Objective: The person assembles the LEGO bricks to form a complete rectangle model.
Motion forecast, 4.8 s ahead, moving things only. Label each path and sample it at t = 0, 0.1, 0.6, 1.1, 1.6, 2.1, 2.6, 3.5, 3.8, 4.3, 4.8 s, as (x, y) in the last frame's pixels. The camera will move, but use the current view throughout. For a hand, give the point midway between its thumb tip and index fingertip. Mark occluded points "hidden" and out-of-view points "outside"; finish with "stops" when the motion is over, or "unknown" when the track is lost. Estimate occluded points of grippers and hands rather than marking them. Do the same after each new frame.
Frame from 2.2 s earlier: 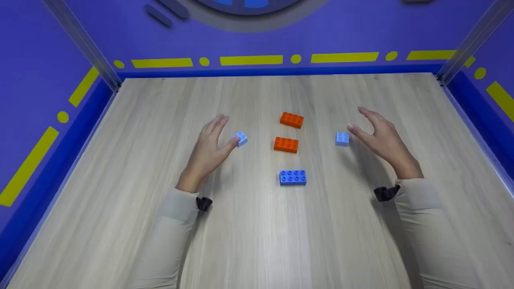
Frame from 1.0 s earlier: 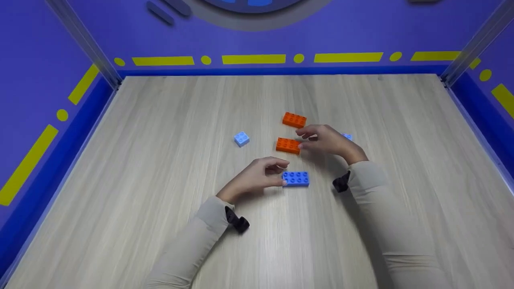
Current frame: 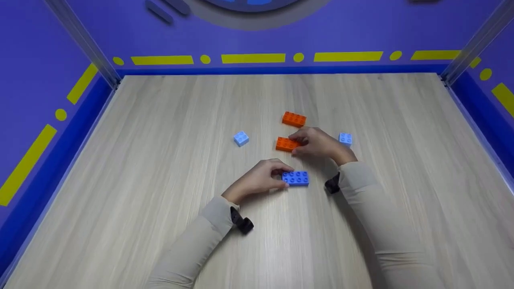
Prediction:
long blue LEGO brick: (295, 178) (296, 178) (295, 179) (292, 178) (287, 174) (282, 171) (277, 169) (277, 164) stops
long orange LEGO brick: (288, 144) (288, 145) (290, 146) (293, 147) (294, 148) (297, 151) (301, 153) (303, 159) stops
left hand: (294, 181) (293, 181) (294, 181) (291, 180) (286, 176) (281, 174) (277, 171) (275, 166) stops
right hand: (293, 149) (293, 150) (295, 151) (297, 151) (300, 153) (303, 155) (307, 157) (310, 162) (310, 164) stops

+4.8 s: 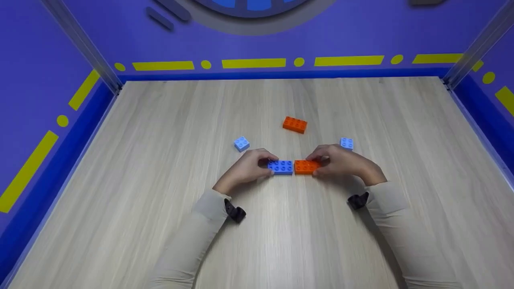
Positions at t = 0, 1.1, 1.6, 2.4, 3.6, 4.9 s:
right hand: (313, 171) (313, 172) (313, 172) (311, 153) (302, 126) (298, 133)

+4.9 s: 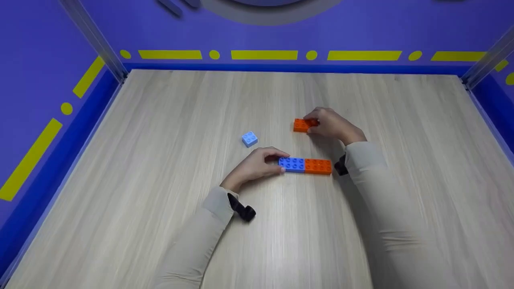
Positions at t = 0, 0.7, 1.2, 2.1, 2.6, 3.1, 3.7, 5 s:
long orange LEGO brick: (305, 126) (305, 130) (305, 133) (307, 137) (307, 140) (307, 144) (307, 148) (308, 156)
right hand: (309, 130) (309, 135) (309, 138) (312, 140) (312, 145) (312, 148) (313, 153) (312, 160)

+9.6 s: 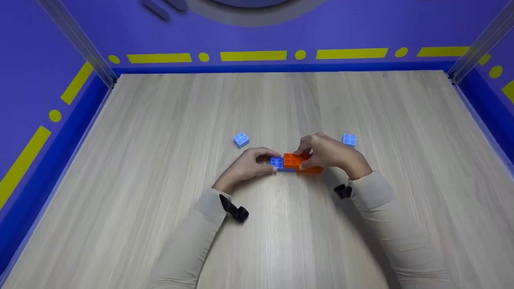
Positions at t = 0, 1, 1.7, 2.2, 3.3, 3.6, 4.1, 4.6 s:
left hand: (281, 166) (281, 166) (281, 166) (280, 165) (252, 147) (247, 144) (246, 146) (248, 150)

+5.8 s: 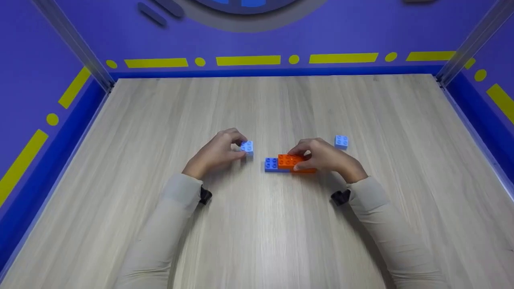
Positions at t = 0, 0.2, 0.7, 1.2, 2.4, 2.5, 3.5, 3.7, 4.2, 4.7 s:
small light blue LEGO brick: (247, 148) (248, 148) (255, 149) (261, 153) (269, 158) stops
left hand: (250, 152) (251, 153) (258, 154) (264, 158) (272, 162) stops

